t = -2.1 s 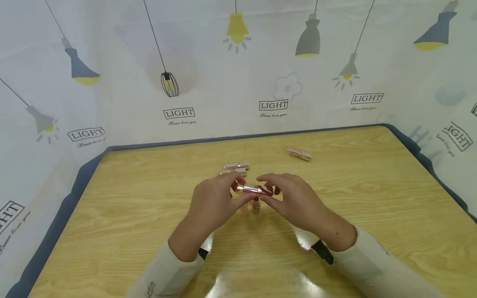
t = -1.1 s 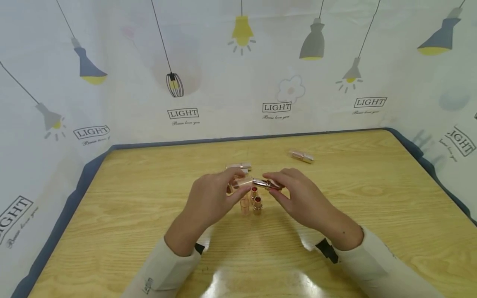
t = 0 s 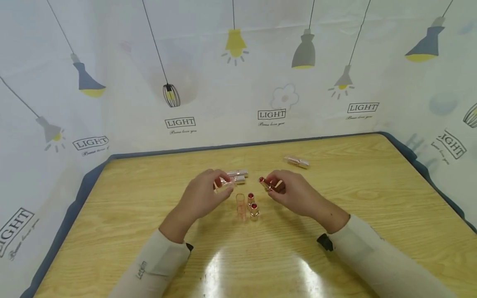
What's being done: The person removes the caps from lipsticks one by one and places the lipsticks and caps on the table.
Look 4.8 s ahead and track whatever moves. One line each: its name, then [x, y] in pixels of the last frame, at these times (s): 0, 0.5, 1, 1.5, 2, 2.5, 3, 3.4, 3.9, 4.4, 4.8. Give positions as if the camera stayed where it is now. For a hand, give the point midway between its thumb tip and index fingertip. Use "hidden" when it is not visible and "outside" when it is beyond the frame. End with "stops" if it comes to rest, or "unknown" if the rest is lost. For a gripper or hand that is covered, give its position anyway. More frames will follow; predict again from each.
rose-gold lipstick: [268, 185] [259, 184] [257, 184] [252, 186] [250, 186] [248, 186] stops
clear pink lipstick cap: [226, 186] [226, 185] [233, 187] [237, 189] stops
rose-gold lipstick: [300, 162] [300, 162] [300, 162] [300, 162] [300, 162] [300, 162] [298, 162] [296, 162] [298, 161] [298, 165] [289, 168]
clear pink lipstick cap: [291, 159] [291, 159] [291, 159] [291, 159] [291, 159] [291, 159] [290, 159] [289, 160] [290, 159] [290, 161] [280, 164]
left hand: [234, 184] [232, 184] [236, 187] [238, 189] [238, 190] [237, 191] [230, 188] [228, 189] [228, 192] stops
right hand: [266, 187] [259, 187] [256, 187] [253, 188] [250, 189] [251, 189] [276, 168] [293, 162] [298, 163] [297, 165] [287, 169]

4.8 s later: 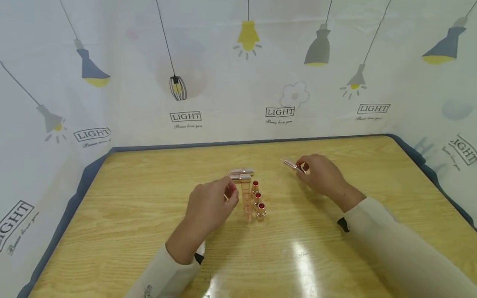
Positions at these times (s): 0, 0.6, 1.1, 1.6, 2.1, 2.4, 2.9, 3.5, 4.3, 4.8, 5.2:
rose-gold lipstick: [298, 168] [278, 181] [265, 196] [261, 199] [261, 200] [261, 202] [262, 202] [261, 202] [262, 204] [264, 204] [266, 202]
clear pink lipstick cap: [288, 164] [266, 177] [254, 193] [251, 195] [252, 197] [251, 199] [251, 199] [250, 201] [250, 203] [250, 203] [246, 202]
left hand: [236, 192] [245, 185] [256, 190] [257, 196] [257, 199] stops
right hand: [294, 169] [277, 184] [264, 196] [261, 200] [261, 203] [263, 204] [263, 204] [264, 205] [265, 206] [266, 206] [270, 203]

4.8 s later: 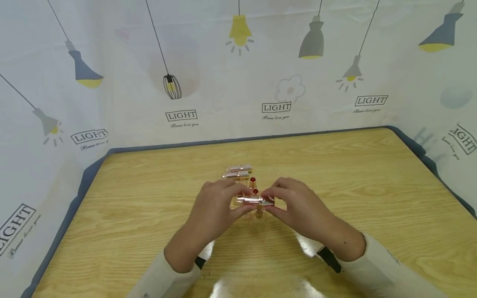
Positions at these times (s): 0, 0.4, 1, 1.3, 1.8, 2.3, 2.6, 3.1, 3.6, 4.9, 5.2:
rose-gold lipstick: [259, 200] [261, 199] [266, 194] [266, 194] [267, 195] [267, 198] [264, 207] [268, 217] [265, 219] stops
clear pink lipstick cap: [245, 199] [240, 199] [240, 195] [241, 196] [242, 197] [242, 203] [243, 204] [247, 207] [247, 214] [247, 218] [248, 222]
left hand: [252, 200] [252, 198] [245, 192] [244, 193] [245, 195] [245, 199] [246, 200] [249, 205] [249, 214] [250, 217] [248, 207]
right hand: [262, 203] [266, 199] [268, 196] [269, 196] [269, 197] [268, 198] [264, 208] [269, 217] [264, 222] [267, 220] [276, 209]

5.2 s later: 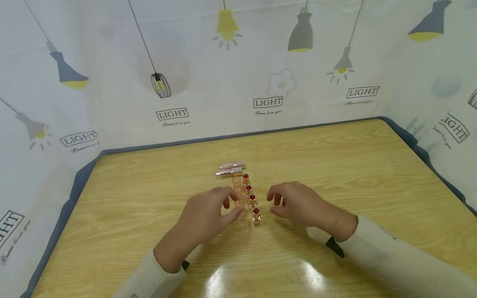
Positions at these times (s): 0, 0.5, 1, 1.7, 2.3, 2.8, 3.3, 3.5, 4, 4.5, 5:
rose-gold lipstick: [229, 171] [229, 171] [231, 172] [230, 173] [231, 174] [228, 171] [233, 173] [238, 179] [248, 197] [252, 201] [251, 200]
clear pink lipstick cap: [221, 173] [221, 173] [224, 173] [224, 174] [224, 176] [221, 174] [225, 177] [230, 182] [238, 200] stops
left hand: [241, 204] [225, 175] [228, 172] [228, 174] [227, 176] [226, 176] [227, 179] [232, 184] [240, 200] stops
right hand: [269, 205] [265, 194] [267, 194] [267, 194] [267, 194] [268, 192] [266, 185] [262, 181] [255, 193] [257, 198] [255, 199]

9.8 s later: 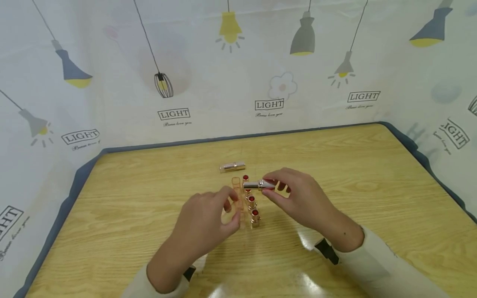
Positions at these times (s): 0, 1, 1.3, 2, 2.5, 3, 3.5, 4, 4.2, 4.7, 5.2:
rose-gold lipstick: [259, 185] [262, 182] [265, 181] [265, 182] [264, 182] [264, 185] [264, 186] [264, 187] [264, 189] [266, 210] [262, 229]
clear pink lipstick cap: [234, 207] [241, 222] [240, 227] [241, 231] stops
left hand: [238, 206] [243, 220] [244, 225] [246, 230] [246, 230] [245, 229] [245, 228] [245, 227] [245, 221] [237, 213] [237, 213]
right hand: [262, 186] [262, 181] [263, 183] [265, 185] [264, 186] [263, 187] [263, 188] [263, 189] [263, 190] [262, 211] [259, 230]

